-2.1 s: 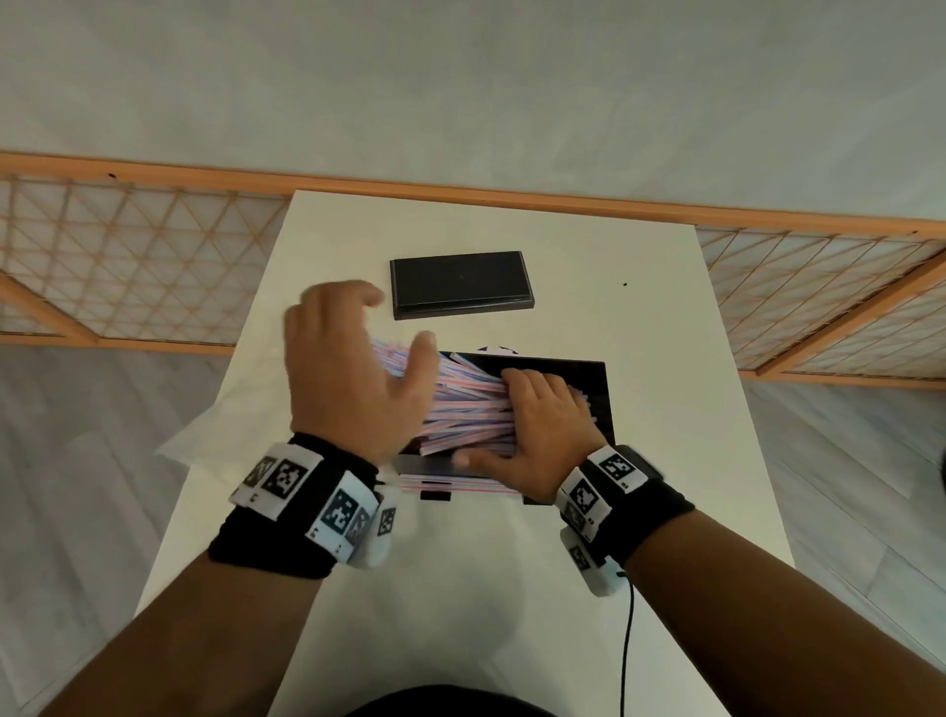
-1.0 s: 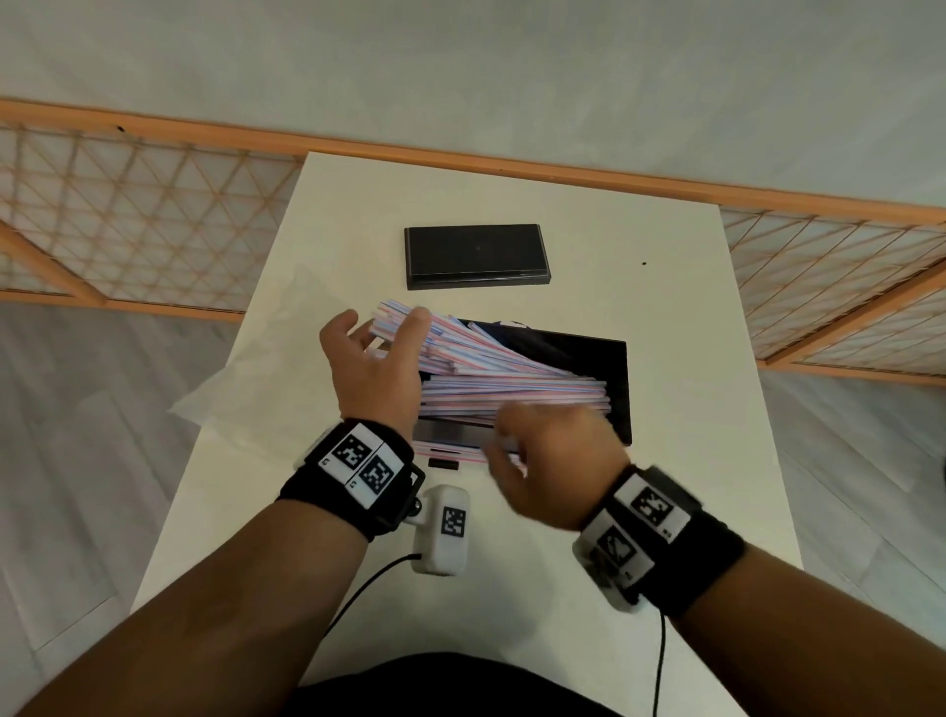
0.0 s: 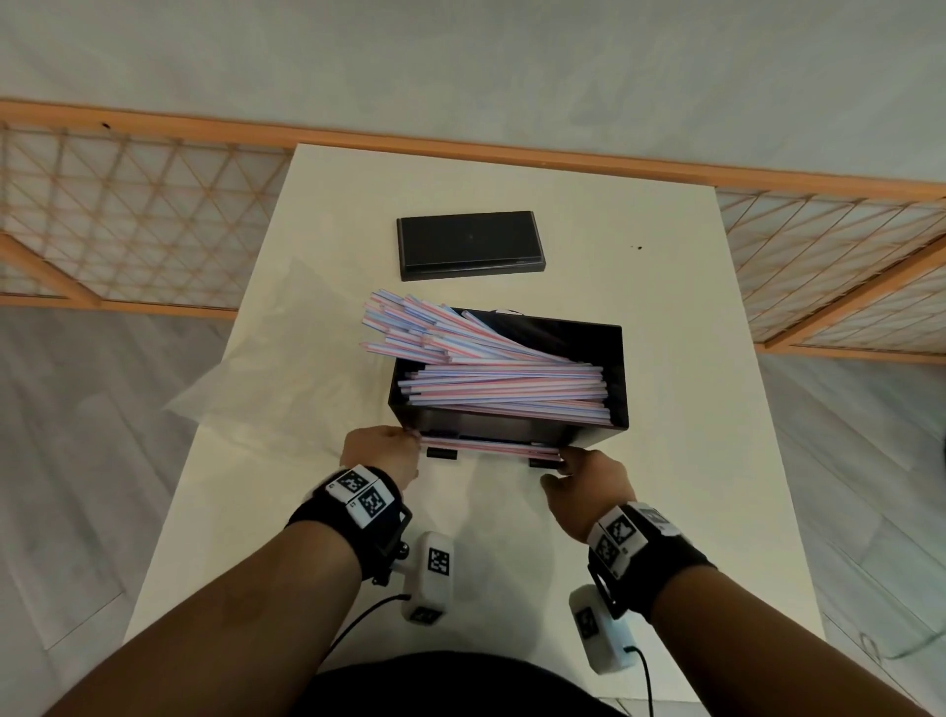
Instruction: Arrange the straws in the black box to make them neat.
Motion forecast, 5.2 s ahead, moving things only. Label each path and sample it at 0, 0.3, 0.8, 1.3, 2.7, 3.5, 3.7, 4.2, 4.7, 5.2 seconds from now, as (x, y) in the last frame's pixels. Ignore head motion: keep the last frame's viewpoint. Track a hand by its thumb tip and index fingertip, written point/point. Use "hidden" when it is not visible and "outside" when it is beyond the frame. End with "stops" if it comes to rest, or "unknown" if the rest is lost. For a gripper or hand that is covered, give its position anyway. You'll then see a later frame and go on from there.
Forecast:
bundle of pink and blue striped straws: (488, 368) (488, 368) (488, 368) (467, 358) (464, 344) (467, 348) (476, 357) (465, 329) (444, 328) (466, 342)
small bunch of striped straws: (489, 448) (500, 451) (475, 484) hidden hidden hidden hidden hidden hidden hidden
left hand: (413, 439)/(420, 438) (429, 441)/(425, 443) (420, 449)/(419, 447) (391, 274)/(380, 274) (398, 285)/(355, 296) (389, 283)/(351, 302) (391, 312)/(354, 336) (538, 368)/(516, 365) (536, 309)/(514, 348) (497, 339)/(504, 350)
right hand: (549, 473)/(552, 459) (548, 472)/(568, 464) (511, 494)/(577, 481) (474, 385)/(525, 375) (451, 439)/(464, 383) (458, 434)/(460, 366) (488, 437)/(506, 391) (521, 371)/(549, 371) (539, 374)/(527, 354) (513, 379)/(517, 358)

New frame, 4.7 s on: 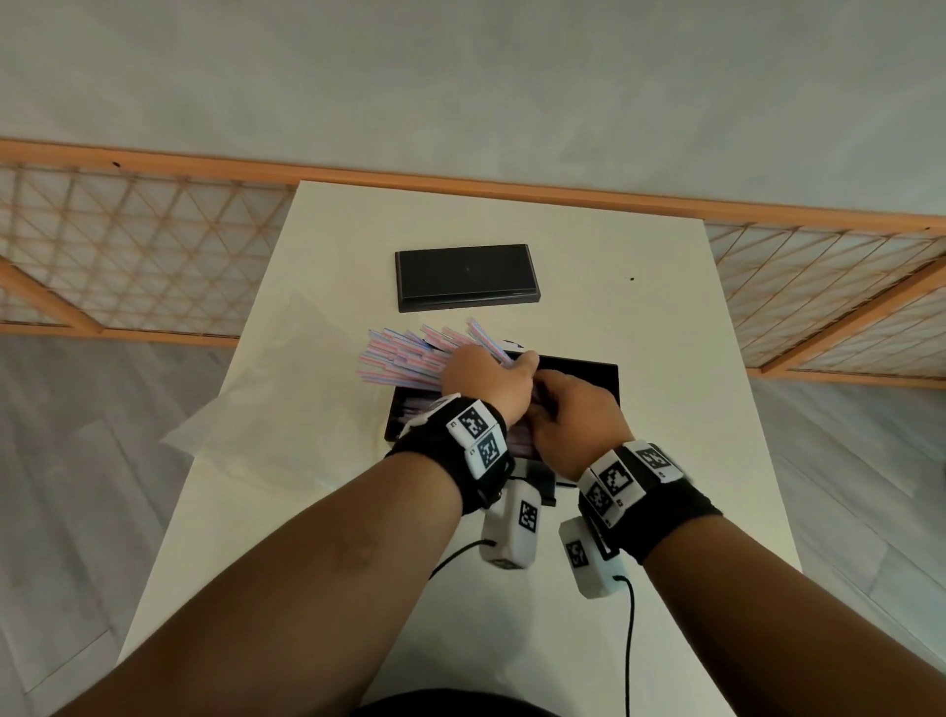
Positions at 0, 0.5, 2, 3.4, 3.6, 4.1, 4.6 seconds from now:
bundle of pink and blue striped straws: (440, 359) (462, 373) (463, 389) stops
left hand: (530, 343)/(509, 382) (491, 375)/(498, 386) (407, 348)/(400, 361) (390, 324)/(385, 331) (374, 331)/(368, 342) (396, 340)/(365, 352) (399, 331)/(381, 342)
right hand: (534, 408)/(522, 387) (508, 414)/(512, 391) (475, 465)/(498, 415) (434, 455)/(480, 393) (426, 452)/(478, 397) (421, 449)/(473, 388) (462, 432)/(500, 406)

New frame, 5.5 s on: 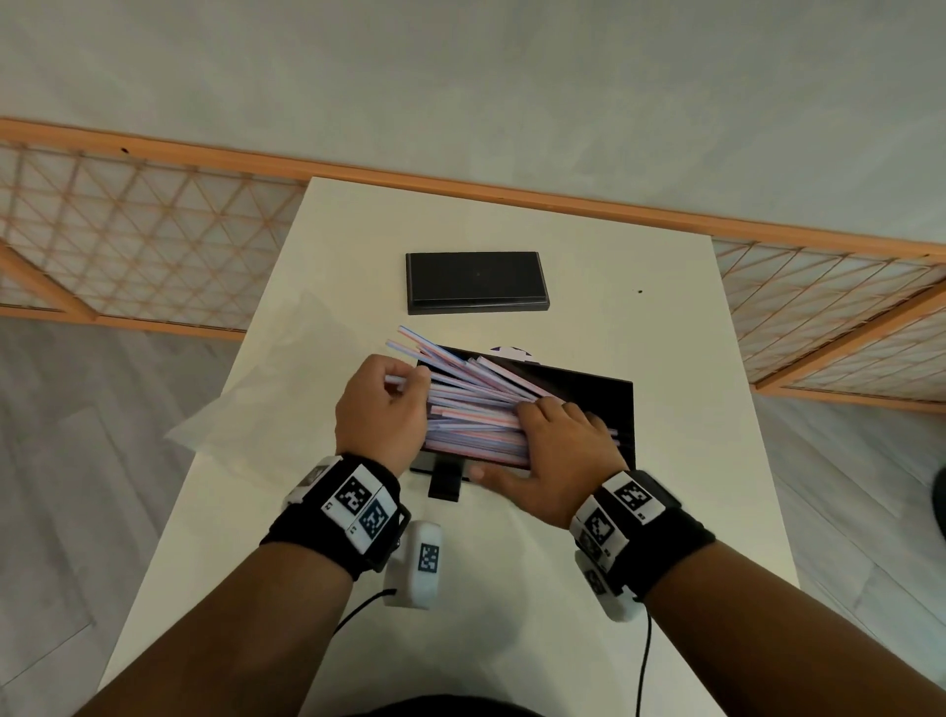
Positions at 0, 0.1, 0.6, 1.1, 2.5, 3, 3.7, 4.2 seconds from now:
bundle of pink and blue striped straws: (480, 409) (483, 411) (479, 413) (480, 416) (512, 422) (499, 422) (527, 429) (505, 416)
left hand: (419, 363)/(412, 375) (424, 365)/(417, 378) (441, 383)/(436, 397) (438, 364)/(392, 360) (492, 358)/(508, 372) (470, 375)/(471, 374) (530, 361)/(509, 361) (444, 377)/(446, 377)
right hand: (469, 462)/(513, 418) (471, 475)/(512, 416) (457, 472)/(496, 406) (454, 465)/(505, 415) (519, 502)/(533, 432) (501, 501)/(524, 425) (540, 509)/(531, 424) (506, 457)/(534, 383)

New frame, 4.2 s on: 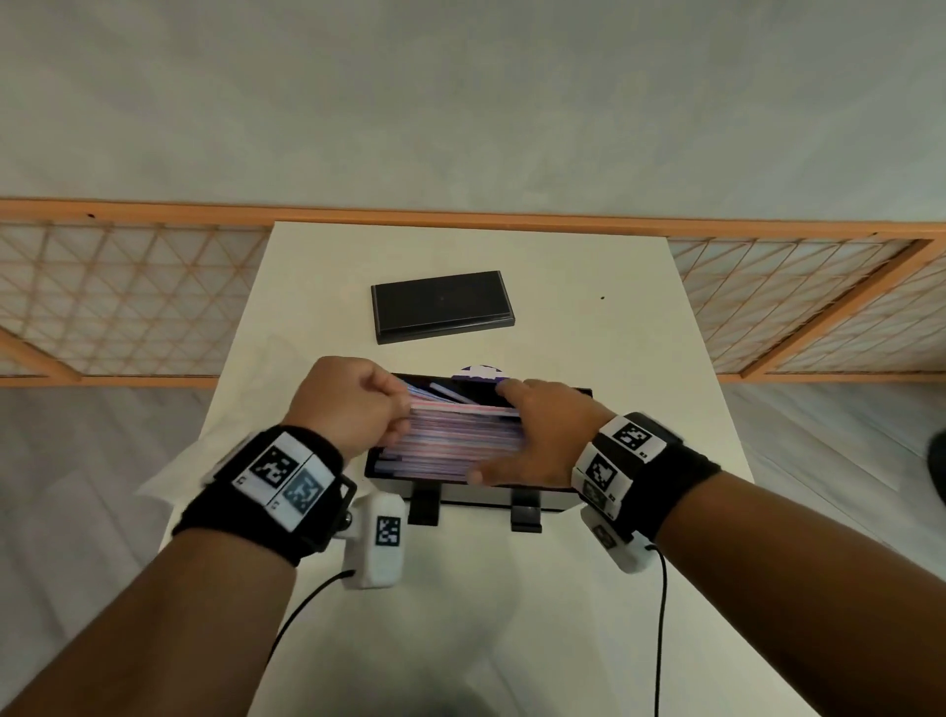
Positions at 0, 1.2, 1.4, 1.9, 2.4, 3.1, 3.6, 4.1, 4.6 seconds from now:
bundle of pink and blue striped straws: (463, 436) (472, 445) (471, 448) (476, 445) (480, 448) (471, 445) (443, 453) stops
left hand: (404, 404)/(404, 404) (448, 397)/(446, 404) (457, 391)/(454, 396) (473, 382)/(465, 388) (468, 365)/(463, 386) (448, 359)/(446, 380) (449, 348)/(451, 358) (312, 210)/(328, 189) (500, 316)/(483, 360)
right hand: (468, 477)/(493, 400) (471, 502)/(487, 434) (473, 498)/(487, 434) (477, 492)/(488, 432) (483, 494)/(486, 432) (468, 497)/(487, 418) (435, 406)/(444, 372) (433, 372)/(462, 403) (425, 368)/(412, 382)

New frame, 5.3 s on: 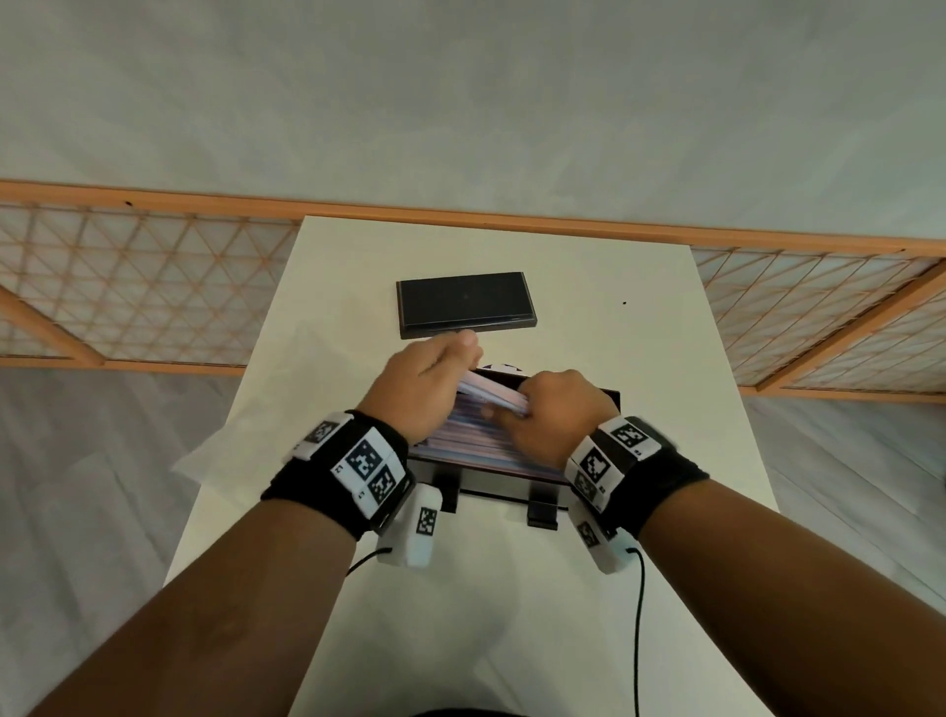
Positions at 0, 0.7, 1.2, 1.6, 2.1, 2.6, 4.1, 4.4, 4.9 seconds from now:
bundle of pink and blue striped straws: (475, 426) (497, 429) (500, 441) (508, 467) (508, 474) (506, 478) (504, 470) (501, 456) (496, 465)
open black box: (508, 436) (511, 431) (506, 438) (506, 462) (507, 466) (505, 469) stops
left hand: (468, 333)/(483, 363) (500, 426)/(473, 393) (481, 508)/(468, 413) (494, 521)/(484, 446) (506, 528)/(497, 452) (512, 531)/(496, 452) (497, 531)/(493, 469) (505, 537)/(507, 464) (481, 528)/(479, 469)
right hand: (484, 405)/(518, 417) (473, 500)/(516, 408) (489, 504)/(506, 422) (504, 526)/(503, 452) (505, 525)/(506, 441) (507, 533)/(505, 452) (508, 536)/(510, 471) (505, 538)/(503, 460) (510, 534)/(505, 480)

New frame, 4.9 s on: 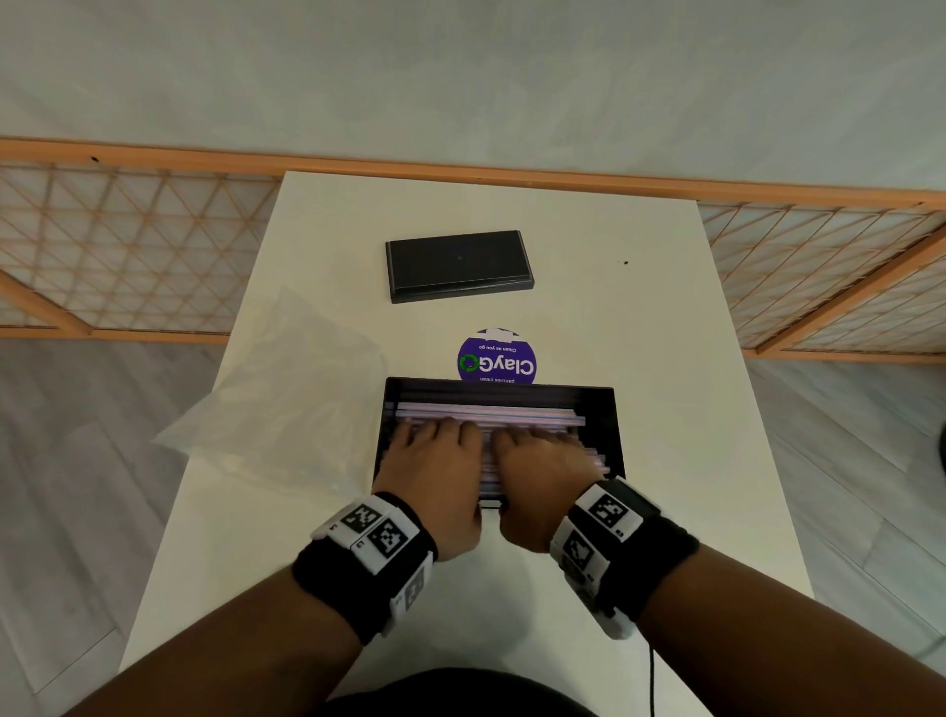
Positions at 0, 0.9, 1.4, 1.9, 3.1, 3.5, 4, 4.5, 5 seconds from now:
left hand: (476, 497)/(473, 437) (483, 501)/(479, 447) (484, 503)/(480, 446) (484, 502)/(478, 439) (467, 501)/(467, 443) (489, 516)/(502, 446) (474, 499)/(473, 451) stops

